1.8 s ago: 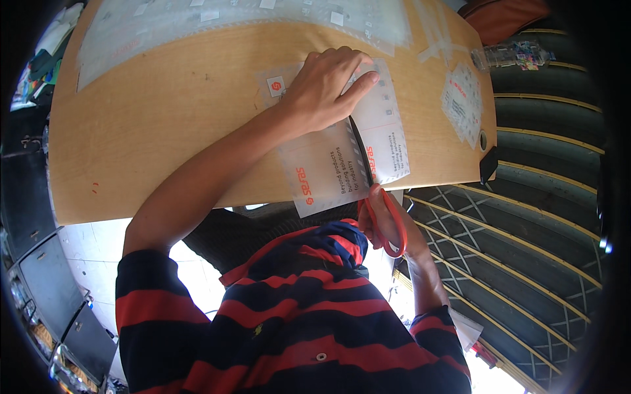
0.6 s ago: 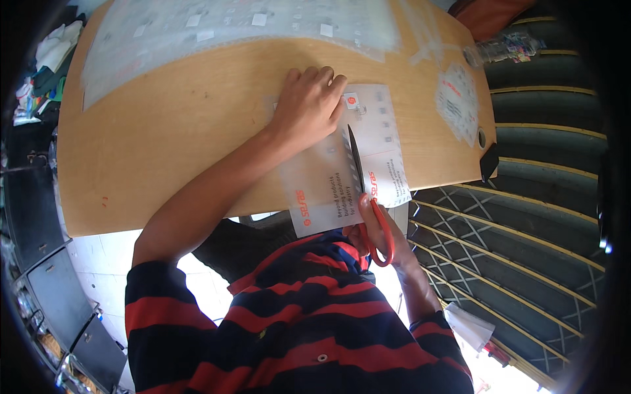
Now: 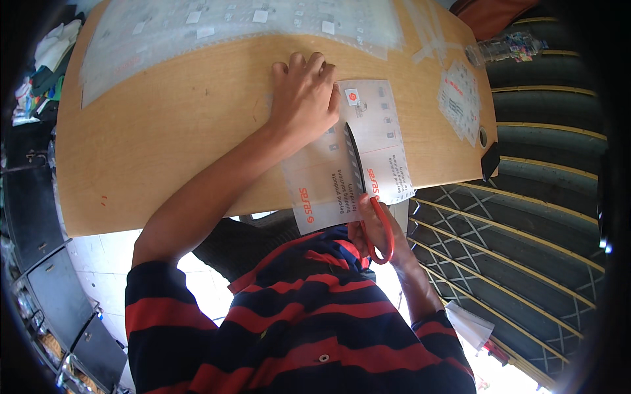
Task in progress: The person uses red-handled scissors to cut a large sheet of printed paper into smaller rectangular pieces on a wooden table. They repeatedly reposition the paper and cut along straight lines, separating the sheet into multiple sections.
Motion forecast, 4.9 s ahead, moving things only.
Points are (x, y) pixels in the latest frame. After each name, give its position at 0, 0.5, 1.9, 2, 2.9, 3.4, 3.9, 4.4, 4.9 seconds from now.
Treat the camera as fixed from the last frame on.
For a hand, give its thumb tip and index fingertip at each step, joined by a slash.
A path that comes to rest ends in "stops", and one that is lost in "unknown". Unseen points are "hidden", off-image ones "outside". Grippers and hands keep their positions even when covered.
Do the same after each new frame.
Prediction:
red-handled scissors: (366, 197) (368, 200) (372, 185) (373, 185) (370, 174) (371, 159) (370, 151) (374, 146) (386, 153)
translucent printed sheet piece with text: (320, 167) (320, 166) (326, 174) (326, 174) (323, 167) (329, 161) (331, 157) (332, 155) (344, 162)
left hand: (328, 84)/(332, 78) (334, 88)/(341, 87) (349, 82)/(341, 94) (350, 82)/(341, 94) (345, 85)/(322, 100) (343, 81)/(315, 97) (318, 44)/(313, 88) (336, 72)/(314, 89) (350, 117)/(351, 98)
right hand: (363, 191)/(353, 229) (372, 196)/(350, 231) (379, 162)/(351, 204) (379, 160)/(351, 201) (382, 152)/(373, 211) (375, 130)/(366, 185) (371, 125)/(361, 171) (377, 117)/(373, 175) (396, 127)/(389, 190)

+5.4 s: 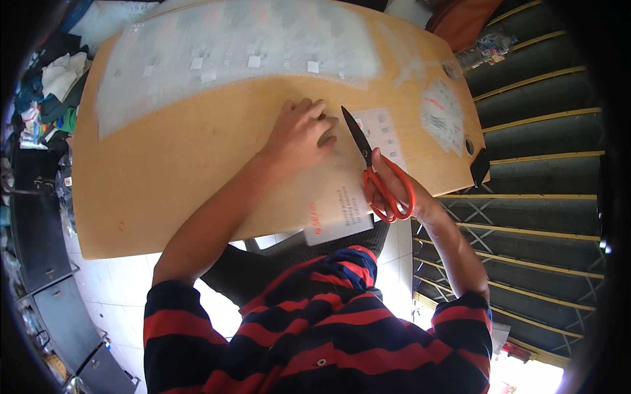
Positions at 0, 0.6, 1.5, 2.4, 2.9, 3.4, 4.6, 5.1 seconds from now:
red-handled scissors: (370, 167) (357, 263) (348, 267) (332, 255) (331, 255) (328, 251) (319, 235) (312, 239)
translucent printed sheet piece with text: (327, 182) (284, 144) (285, 189) (282, 193) (285, 196) (289, 205) (272, 220) (229, 202)
left hand: (328, 136)/(333, 125) (298, 156)/(306, 137) (287, 221)/(287, 212) (291, 223)/(292, 214) (291, 225)/(292, 219) (298, 232)/(299, 227) (298, 241)/(299, 240) (261, 216)/(258, 203)
right hand: (374, 148)/(373, 197) (358, 280)/(344, 282) (355, 276)/(347, 294) (333, 260)/(341, 287) (333, 258)/(344, 288) (327, 255)/(340, 289) (318, 235)/(328, 273) (317, 237)/(322, 275)

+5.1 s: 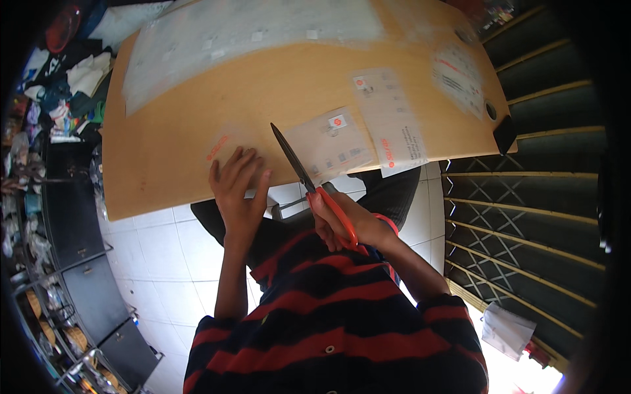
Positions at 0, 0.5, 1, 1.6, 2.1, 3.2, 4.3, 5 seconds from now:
red-handled scissors: (314, 192) (394, 189) (408, 195) (397, 218) (391, 212) (388, 207) (384, 197) (381, 197)
translucent printed sheet piece with text: (235, 158) (224, 128) (216, 125) stops
translucent printed sheet piece with text: (388, 120) (388, 120) (383, 107) (360, 126) (362, 132) (356, 136) (352, 143) (343, 147)
translucent sheet piece with logo and icons: (330, 144) (286, 122) (275, 118) stops
left hand: (268, 173)/(264, 160) (256, 137)/(252, 116) (384, 162)/(382, 147) (329, 172)/(348, 154) (315, 162)/(340, 154) (321, 168)/(345, 159) (325, 171)/(344, 165) (324, 171)/(345, 166)
right hand: (316, 188)/(328, 233) (409, 196)/(385, 232) (435, 211)/(388, 228) (405, 223)/(391, 249) (397, 212)/(387, 243) (390, 210)/(391, 245) (389, 197)/(392, 237) (381, 197)/(385, 234)

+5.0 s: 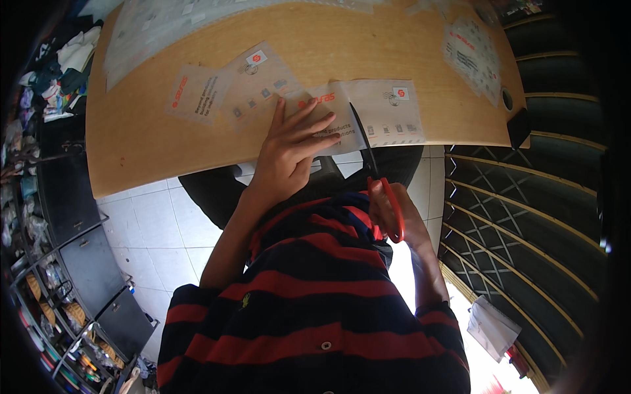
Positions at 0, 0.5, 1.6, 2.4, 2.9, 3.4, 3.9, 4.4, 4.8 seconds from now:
red-handled scissors: (376, 177) (373, 168) (374, 161) (370, 149) (364, 139) (405, 152) (391, 136) (427, 160) (419, 163)
translucent printed sheet piece with text: (194, 94) (194, 94) (194, 94) (194, 94) (194, 94) (197, 89) (254, 112) (229, 111) (256, 126)
translucent printed sheet piece with text: (335, 118) (332, 119) (326, 124) (325, 124) (314, 118) (217, 85) (277, 133) (233, 114) (258, 128)
translucent sheet piece with logo and icons: (256, 84) (256, 84) (256, 84) (256, 84) (256, 84) (256, 84) (319, 146) (248, 107) (280, 125)
left hand: (311, 144)/(335, 140) (311, 146)/(334, 143) (312, 150)/(335, 149) (310, 151)/(333, 149) (304, 141)/(324, 133) (245, 120)/(229, 89) (257, 158)/(276, 130) (204, 132)/(196, 100) (245, 163)/(249, 124)
right hand: (374, 178)/(376, 218) (377, 170)/(372, 213) (372, 161)/(378, 203) (365, 145)/(381, 201) (362, 139)/(368, 191) (379, 161)/(387, 156) (370, 152)/(377, 132) (428, 173)/(389, 159) (419, 173)/(384, 163)

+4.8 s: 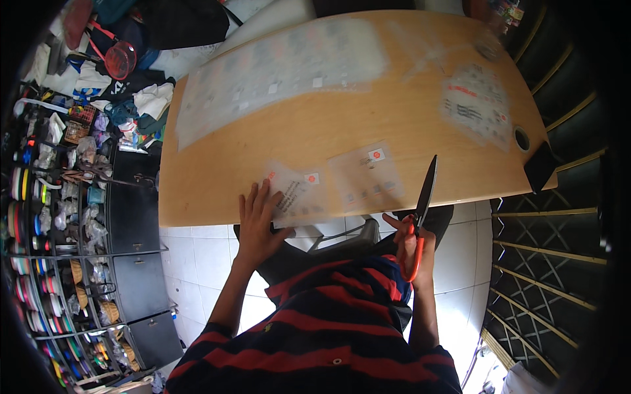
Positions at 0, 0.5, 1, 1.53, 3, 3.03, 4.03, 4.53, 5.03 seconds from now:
red-handled scissors: (417, 225) (419, 225) (431, 226) (440, 228) (375, 243) (374, 243) (363, 237) (353, 241) (355, 247)
translucent printed sheet piece with text: (288, 195) (276, 148) (369, 198) (464, 82) (477, 106) stops
translucent printed sheet piece with text: (290, 197) (275, 148) (367, 198) (462, 82) hidden hidden hidden hidden hidden
translucent sheet piece with logo and icons: (302, 195) (276, 146) (377, 193) (459, 81) hidden hidden hidden hidden hidden
translucent sheet piece with logo and icons: (367, 177) (367, 177) (367, 177) (474, 84) hidden hidden hidden hidden hidden
long translucent printed sheet: hidden hidden hidden hidden (269, 75) (268, 76) (219, 144) (211, 169) (264, 195)
left hand: (279, 223)/(281, 193) (275, 192)/(272, 176) (351, 215)/(367, 187) (415, 90)/(443, 67) (331, 90)/(328, 73) (328, 89)/(327, 74) (166, 191)/(157, 186) (167, 224)/(157, 221) (178, 217)/(160, 218)
right hand: (408, 233)/(390, 227) (412, 235)/(389, 225) (423, 233)/(408, 242) (431, 234)/(413, 223) (368, 260)/(366, 263) (366, 260)/(365, 263) (351, 255)/(348, 252) (338, 258)/(334, 251) (345, 265)/(346, 253)

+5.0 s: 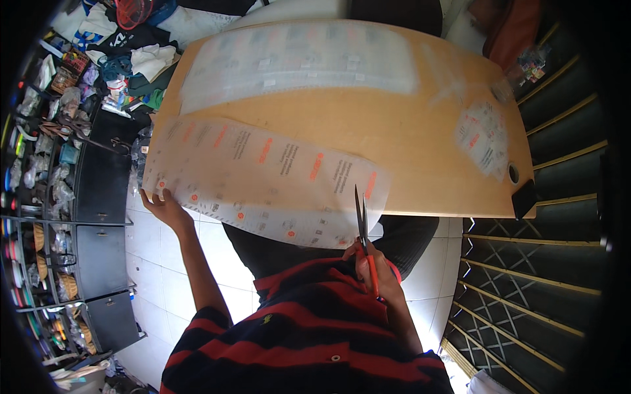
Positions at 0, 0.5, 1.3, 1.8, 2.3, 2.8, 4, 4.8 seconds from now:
red-handled scissors: (364, 244) (372, 249) (401, 256) (393, 251) (389, 253) (393, 244) (387, 237) (392, 227)
long translucent printed sheet: (261, 180) (264, 156) (288, 141) (292, 144) stops
left hand: (164, 190)/(143, 188) (172, 183)/(148, 179) (373, 182)/(381, 173) (376, 195)/(384, 188) (374, 196)/(383, 191) (372, 200)/(384, 194) (376, 196)/(383, 195) (370, 202)/(385, 193)
right hand: (357, 261)/(350, 250) (370, 267)/(359, 257) (393, 256)/(389, 280) (386, 251)/(376, 277) (383, 253)/(375, 275) (387, 243)/(381, 272) (380, 233)/(376, 267) (384, 223)/(382, 258)

